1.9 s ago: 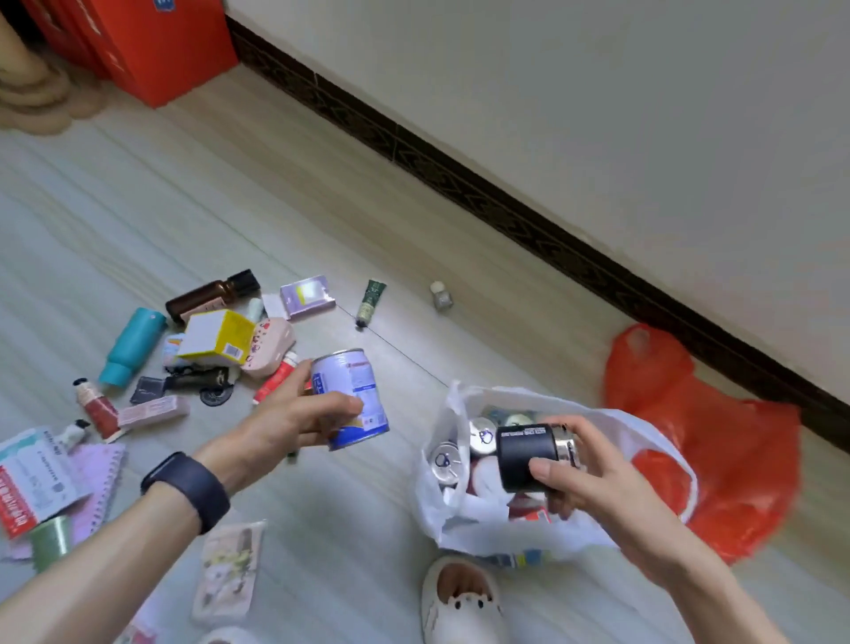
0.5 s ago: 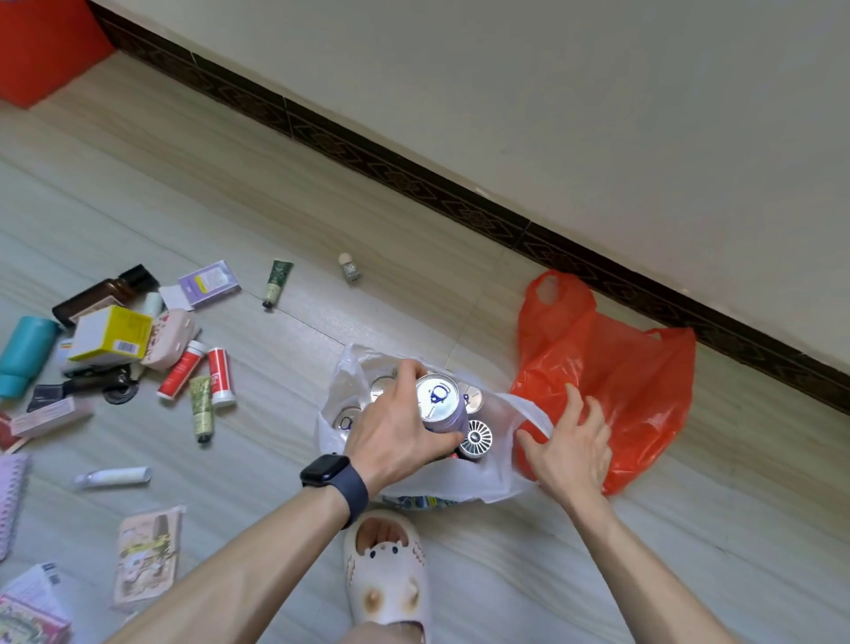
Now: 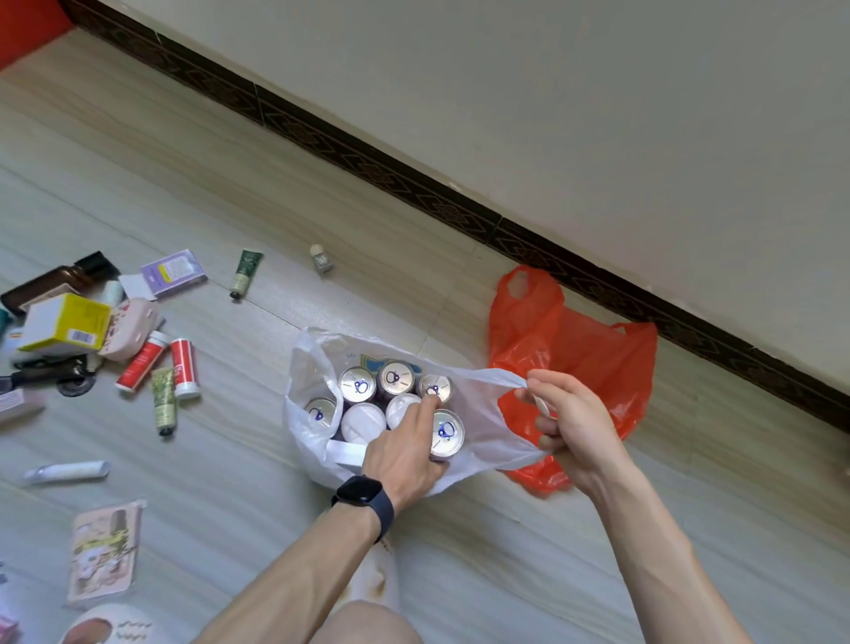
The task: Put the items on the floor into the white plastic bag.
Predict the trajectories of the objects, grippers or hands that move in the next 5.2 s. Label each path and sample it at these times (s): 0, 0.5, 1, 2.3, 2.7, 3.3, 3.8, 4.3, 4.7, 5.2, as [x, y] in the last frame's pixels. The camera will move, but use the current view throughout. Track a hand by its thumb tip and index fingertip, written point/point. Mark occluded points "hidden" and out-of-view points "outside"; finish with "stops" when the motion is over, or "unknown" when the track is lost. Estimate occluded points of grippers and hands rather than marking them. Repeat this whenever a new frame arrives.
white plastic bag: [398, 418] [412, 430] [412, 431] [432, 429] stops
blue drink can: [442, 434] [436, 471] hidden hidden hidden hidden hidden hidden hidden hidden
yellow box: [65, 325] [65, 325] [65, 325] [65, 325] [71, 320] [22, 349] [308, 364] [355, 396] [379, 412] [462, 403]
pink rounded case: [129, 329] [129, 329] [129, 329] [129, 329] [119, 332] [174, 295] [467, 405] [415, 453] stops
left hand: [446, 457]/[435, 400] [422, 462]/[402, 452] [322, 448]/[345, 429] outside [40, 355]/[19, 282] [23, 377]/outside [313, 405]/[281, 324] [369, 431]/[337, 358] [383, 451]/[367, 369] [368, 506]/[373, 455]
right hand: [526, 387]/[526, 377] [531, 381]/[531, 373] [452, 422]/[442, 418] [113, 419]/[97, 363] [87, 367]/[131, 300] [124, 290]/[193, 295] [465, 395]/[458, 431] [432, 425]/[424, 419] [409, 407]/[404, 393] [457, 404]/[481, 373]

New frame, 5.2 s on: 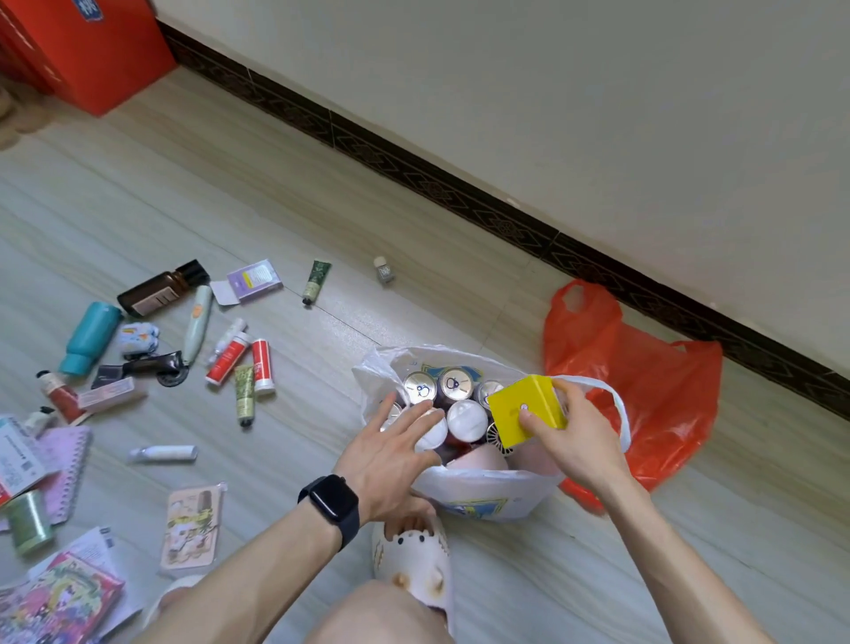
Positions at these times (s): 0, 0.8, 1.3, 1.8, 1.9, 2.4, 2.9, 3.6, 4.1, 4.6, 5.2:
white plastic bag: [471, 438] [471, 438] [471, 438] [471, 438] [471, 438] [471, 438] [471, 438] [471, 438] [450, 432] [473, 426] [473, 426]
yellow box: [526, 410] [475, 469] stops
red and white medicine box: [19, 458] [19, 458] [19, 458] [19, 458] [19, 458] [16, 449] [179, 368] [473, 414] [445, 390] stops
small pale pink box: [110, 394] [110, 394] [110, 394] [110, 394] [110, 394] [117, 419] [322, 357] [525, 425] [533, 456] hidden hidden
left hand: [438, 502]/[440, 455] [413, 441]/[388, 423] [80, 378]/[90, 370] outside outside [36, 449]/outside [177, 383]/[144, 320] [488, 440]/[480, 386] [349, 398]/[375, 371] [405, 430]/[444, 405] [349, 433]/[347, 402]
right hand: [522, 410]/[545, 382] [542, 481]/[534, 420] [313, 438]/[294, 384] [69, 442]/[26, 410] [63, 433]/[16, 401] [109, 441]/[98, 402] [322, 362]/[314, 348] [536, 463]/[531, 439] [571, 421]/[560, 384] [538, 437]/[548, 392] [434, 488]/[436, 409]

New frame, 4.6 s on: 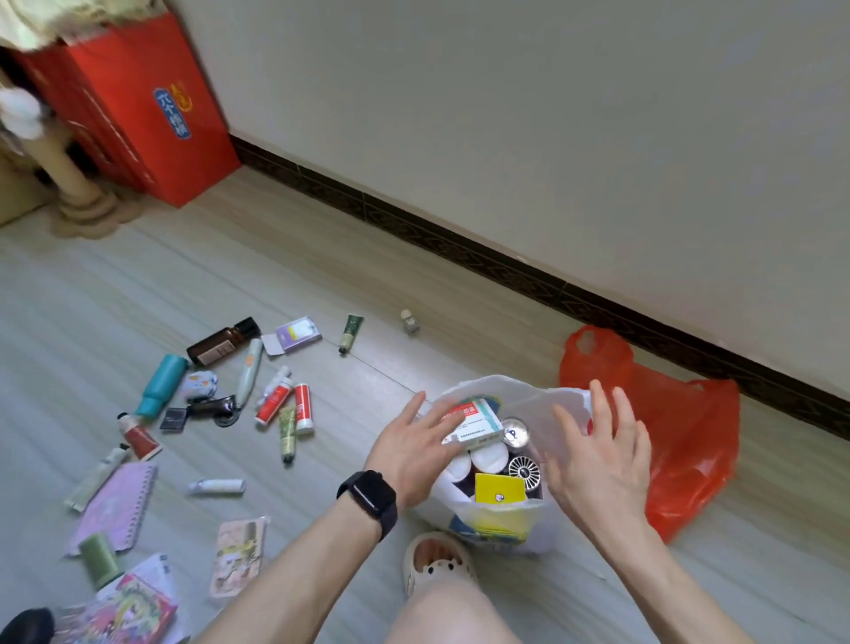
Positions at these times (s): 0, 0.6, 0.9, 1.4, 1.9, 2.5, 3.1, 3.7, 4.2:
colorful pink cartoon box: [126, 613] [126, 613] [126, 613] [126, 613] [127, 570] [217, 424] [449, 381] [505, 412] [522, 456]
pale pink illustrated packet: [238, 558] [238, 558] [238, 558] [238, 558] [246, 535] [357, 396] [544, 448] [544, 486] hidden
left hand: [430, 453]/[464, 431] [382, 453]/[380, 428] [178, 444]/[183, 430] outside/[89, 596] [148, 586]/[91, 537] [230, 456]/[190, 365] [469, 421]/[434, 325] [508, 401]/[457, 360] [408, 408]/[417, 390]
right hand: [551, 460]/[558, 419] [457, 500]/[457, 433] [266, 481]/[237, 425] [226, 558]/[183, 537] [237, 528]/[242, 516] [351, 401]/[358, 334] [544, 445]/[543, 410] [530, 430]/[527, 413] [539, 461]/[544, 447]

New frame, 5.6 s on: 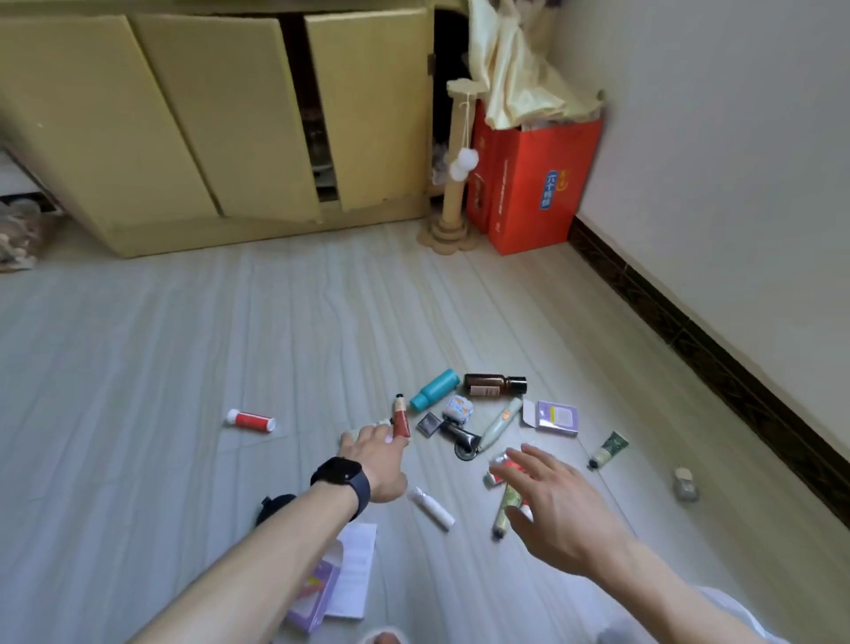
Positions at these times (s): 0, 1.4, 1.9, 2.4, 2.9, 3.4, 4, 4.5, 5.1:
white plastic bag: [704, 621] [704, 621] [704, 621] [704, 621] [704, 621] outside outside outside outside
teal bottle: [436, 389] [441, 410] [771, 600] outside outside outside stops
brown bottle with black cap: [494, 385] [514, 412] outside outside outside hidden hidden hidden hidden
left hand: [402, 472]/[407, 436] [426, 414]/[421, 410] [724, 562]/[711, 547] outside outside outside outside outside/[753, 606] outside
right hand: [508, 504]/[488, 458] [526, 442]/[546, 452] outside outside outside outside outside outside outside

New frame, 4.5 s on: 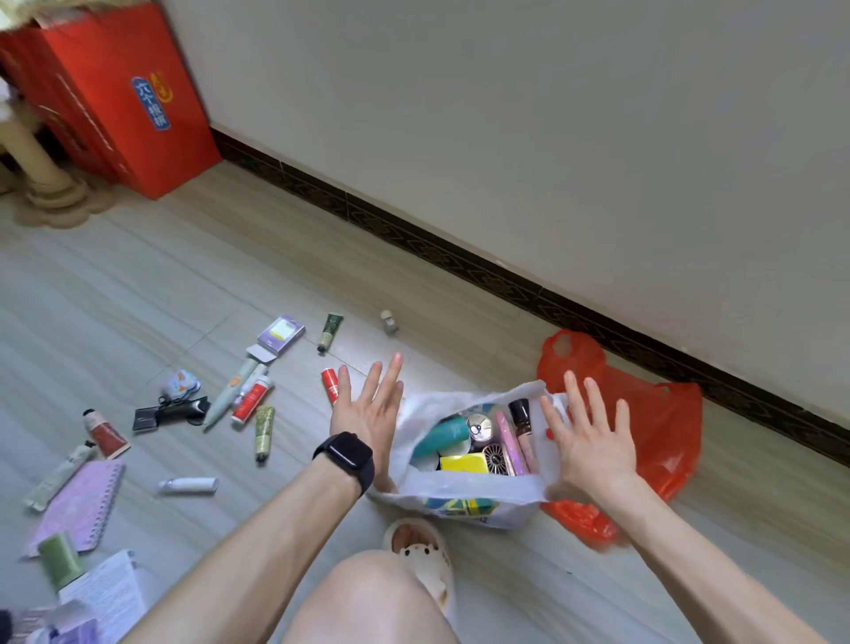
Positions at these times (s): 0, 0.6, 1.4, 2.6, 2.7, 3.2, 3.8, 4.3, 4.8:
purple box with open flap: [279, 335] [279, 335] [279, 335] [279, 335] [279, 335] [279, 335] [279, 335] [272, 342] [328, 312]
left hand: [396, 482]/[397, 374] [429, 440]/[445, 387] [400, 372]/[415, 365] [395, 458]/[414, 396] [405, 447]/[428, 395] [374, 394]/[383, 352] [206, 416]/[202, 399] [255, 425]/[238, 416] [250, 410]/[247, 411]
right hand: [540, 486]/[549, 388] [542, 427]/[596, 434] [562, 410]/[561, 386] [522, 479]/[549, 406] [515, 474]/[539, 407] [451, 411]/[439, 380] [298, 365]/[284, 335] [279, 356]/[263, 336] [349, 314]/[355, 304]

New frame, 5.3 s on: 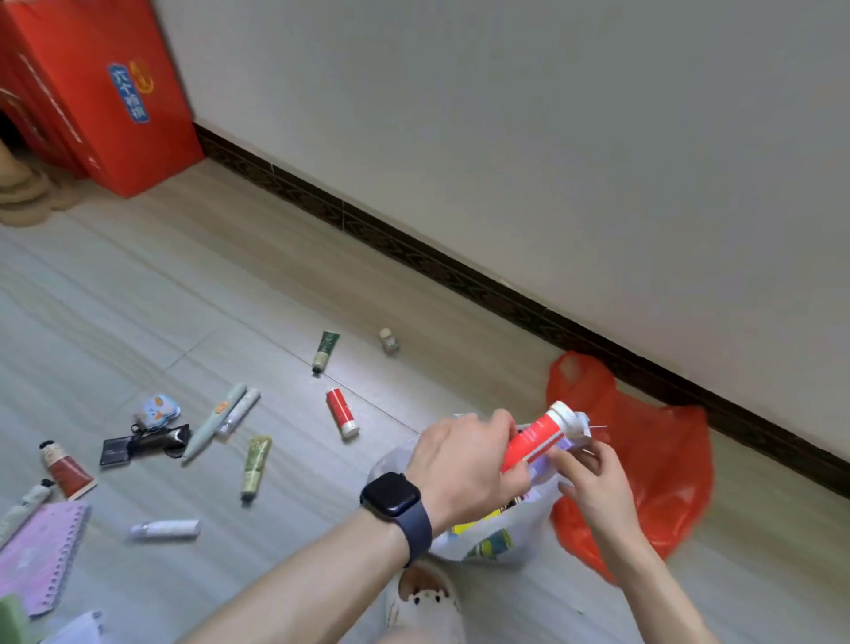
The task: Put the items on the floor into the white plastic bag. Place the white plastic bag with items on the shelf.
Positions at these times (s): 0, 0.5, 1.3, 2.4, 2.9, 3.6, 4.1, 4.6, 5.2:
white plastic bag: [471, 511] [471, 511] [472, 477] [406, 499] [297, 501] hidden hidden hidden hidden
red tube with white cap: [537, 437] [459, 483] [468, 500] stops
purple box with open flap: [558, 454] [528, 466] [340, 359] stops
left hand: [528, 453]/[509, 433] [419, 458]/[447, 404] [448, 431]/[449, 443] [335, 353]/[351, 397] unknown
right hand: [547, 451]/[560, 444] [502, 496]/[510, 447] [570, 426]/[568, 426] [431, 359]/[415, 381] unknown

